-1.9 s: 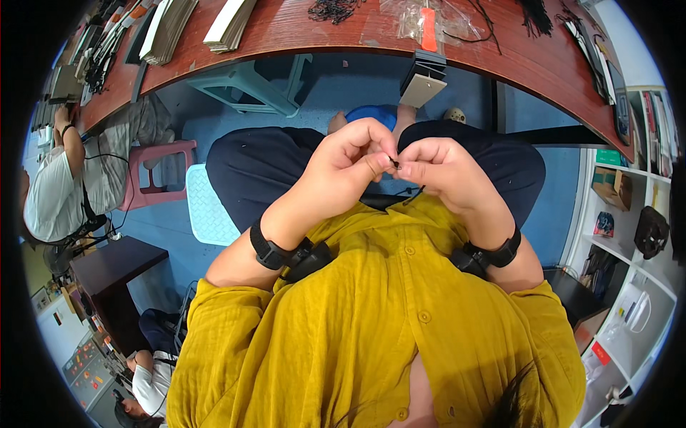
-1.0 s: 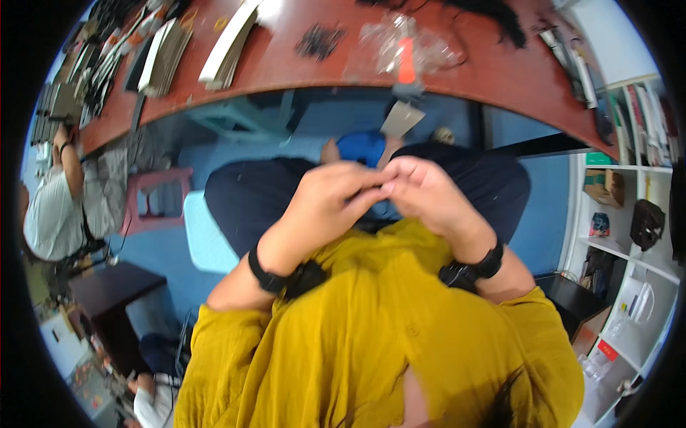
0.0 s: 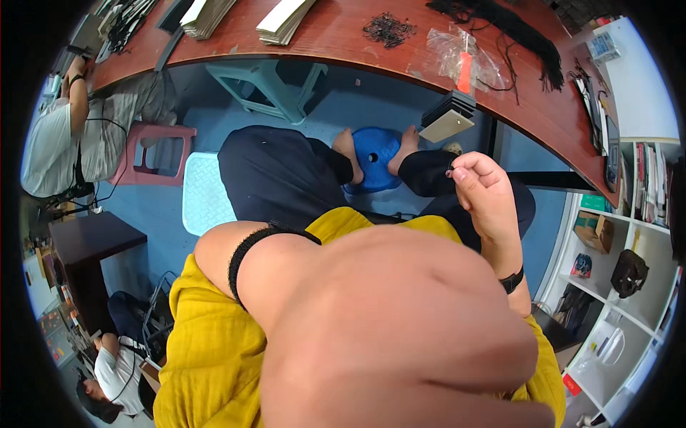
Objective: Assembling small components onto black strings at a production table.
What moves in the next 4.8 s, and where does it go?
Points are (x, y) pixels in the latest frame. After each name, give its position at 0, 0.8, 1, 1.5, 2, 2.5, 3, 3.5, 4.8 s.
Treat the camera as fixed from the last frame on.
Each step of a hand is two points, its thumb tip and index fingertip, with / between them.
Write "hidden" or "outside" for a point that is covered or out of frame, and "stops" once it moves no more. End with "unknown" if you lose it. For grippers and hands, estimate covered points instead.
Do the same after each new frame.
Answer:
black string with pin: (451, 168) (432, 191) (435, 193) (458, 182) (479, 173) (478, 133) (466, 129) (489, 133) (479, 156)
beige paper tag: (446, 126) (446, 126) (446, 126) (446, 126) (446, 126) (446, 126) (446, 126) (446, 126) (453, 160)
left hand: (416, 285)/(441, 260) (427, 334)/(444, 306) (408, 362)/(427, 332) (451, 234)/(484, 196) (418, 178)/(419, 172) (428, 188)/(427, 181) (428, 182)/(426, 174) (431, 140)/(437, 128) (445, 159)/(454, 148)
right hand: (462, 169)/(457, 169) (442, 187)/(439, 189) (442, 189)/(439, 190) (439, 185)/(435, 188) (488, 169)/(475, 169) (467, 153)/(461, 142) (457, 147)/(455, 138) (467, 148)/(474, 146) (465, 152)/(454, 164)

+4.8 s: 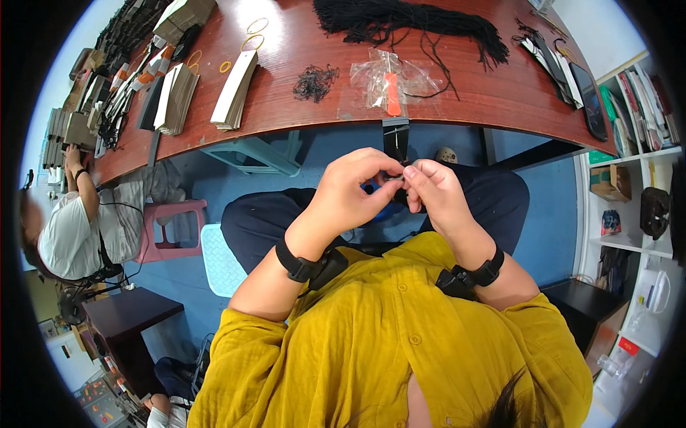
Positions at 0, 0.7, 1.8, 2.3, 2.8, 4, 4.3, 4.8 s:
black string with pin: (399, 177) (403, 173) (391, 214) (495, 103) (546, 42) (523, 29) (523, 29) hidden
beige paper tag: (392, 184) hidden (397, 247) (405, 219) (558, 62) (547, 60) (547, 60) hidden
black paper tag: hidden (403, 198) hidden (338, 215) hidden hidden hidden hidden
beige paper tag: hidden hidden hidden hidden (231, 81) (394, 167) (394, 151) (392, 141)
left hand: (391, 183)/(393, 171) (397, 173)/(398, 177) (387, 214)/(386, 213) (334, 166)/(337, 172) (263, 114)/(256, 101) (386, 176)/(381, 172) (388, 166)/(385, 166) (380, 164)/(377, 154)
right hand: (406, 170)/(401, 185) (400, 177)/(406, 195) (386, 211)/(381, 217) (397, 228)/(412, 220) (556, 52)/(568, 41) (395, 171)/(404, 173) (399, 150)/(406, 161) (435, 126)/(440, 117)

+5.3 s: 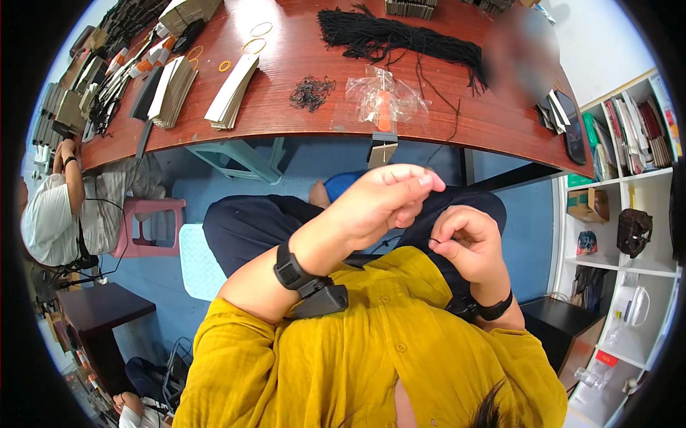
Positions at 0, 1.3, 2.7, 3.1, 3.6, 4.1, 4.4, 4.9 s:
black string: (437, 214) (364, 195) (367, 196) (367, 197) (365, 198) (365, 200) (374, 198) (374, 202)
small black safety pin: hidden hidden hidden hidden (282, 89) (293, 98) (368, 179) (372, 186)
left hand: (423, 172)/(437, 187) (360, 199)/(366, 192) (338, 161)/(340, 153) (288, 101)/(285, 96) (278, 93)/(276, 86) (289, 106)/(286, 100) (357, 183)/(343, 175) (360, 188)/(346, 182)
right hand: (434, 243)/(443, 239) (371, 197)/(369, 197) (373, 197)/(374, 199) (372, 202)/(374, 205) (372, 200)/(374, 204) (377, 196)/(378, 199) (379, 190)/(379, 192) (380, 192)/(380, 192)

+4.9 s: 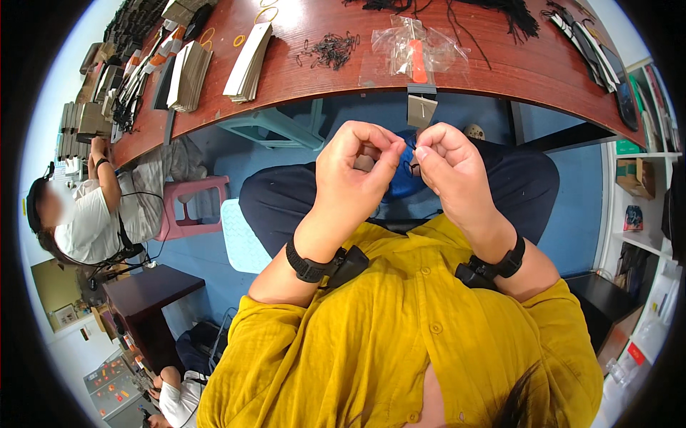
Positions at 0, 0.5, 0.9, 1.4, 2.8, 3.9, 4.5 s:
black string: (414, 164) (417, 160) (411, 162) (400, 146) (395, 193) (415, 180) (420, 171)
small black safety pin: (409, 146) (414, 142) (411, 148) (408, 149) hidden (402, 180) (405, 173)
left hand: (397, 148)/(380, 143) (405, 151)/(390, 150) (403, 154)/(401, 139) (401, 154)/(405, 146) (400, 197)/(397, 197) (397, 185)/(393, 185) (400, 175)/(399, 170)
right hand: (419, 152)/(419, 152) (422, 144)/(423, 146) (418, 150)/(417, 149) (412, 150)/(411, 153) (403, 190)/(402, 187) (413, 185)/(413, 175) (415, 176)/(419, 168)

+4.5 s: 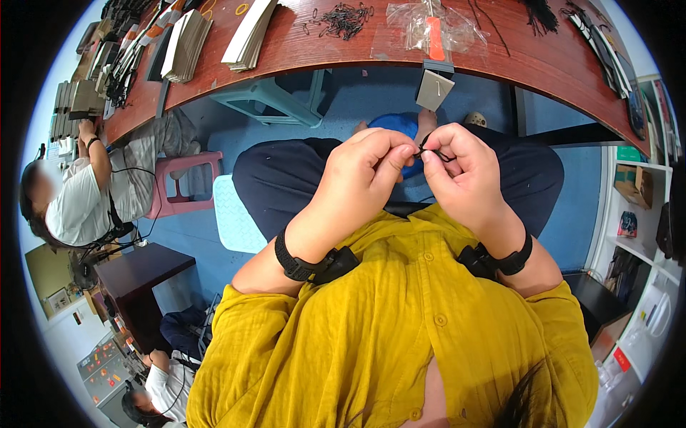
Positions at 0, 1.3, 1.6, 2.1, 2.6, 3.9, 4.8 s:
black string: (431, 153) (422, 153) (412, 161) (414, 172) hidden (440, 105) (439, 108)
left hand: (409, 156)/(408, 150) (403, 156)/(402, 155) (405, 154)/(403, 158) (407, 155)/(407, 160) (408, 167)/(412, 155) (420, 121)/(422, 78) (425, 116)/(419, 89)
right hand: (425, 158)/(430, 150) (431, 149)/(428, 146) (415, 155)/(413, 157) (416, 164)/(414, 161) (417, 161)/(413, 165) (442, 117)/(451, 85) (441, 121)/(450, 89)

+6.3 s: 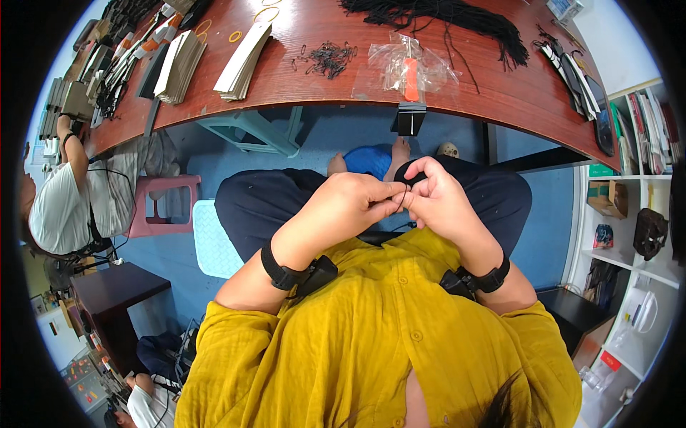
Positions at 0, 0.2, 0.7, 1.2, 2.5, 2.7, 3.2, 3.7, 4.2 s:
beige paper tag: hidden hidden (398, 212) (362, 191) (562, 63) (576, 78) stops
black string: (404, 195) (395, 207) (384, 173) (353, 151) (550, 44) stops
black paper tag: (408, 174) (400, 189) (378, 195) (346, 203) hidden hidden hidden hidden hidden
beige paper tag: hidden hidden hidden hidden (245, 50) (240, 47) (402, 162) (406, 130) (406, 130)
left hand: (392, 201)/(402, 189) (390, 205)/(398, 194) (374, 160)/(380, 166) (368, 155)/(376, 159) (242, 69)/(227, 54) (234, 73)/(217, 57) (392, 177)/(392, 182) (388, 153)/(386, 148) (433, 156)/(452, 161)
right hand: (399, 194)/(404, 181) (391, 204)/(389, 184) (396, 208)/(404, 206) (367, 204)/(375, 157) (559, 73)/(571, 55) (528, 81)/(531, 62) (408, 158)/(413, 162) (459, 108)/(470, 113) (486, 119)/(483, 116)

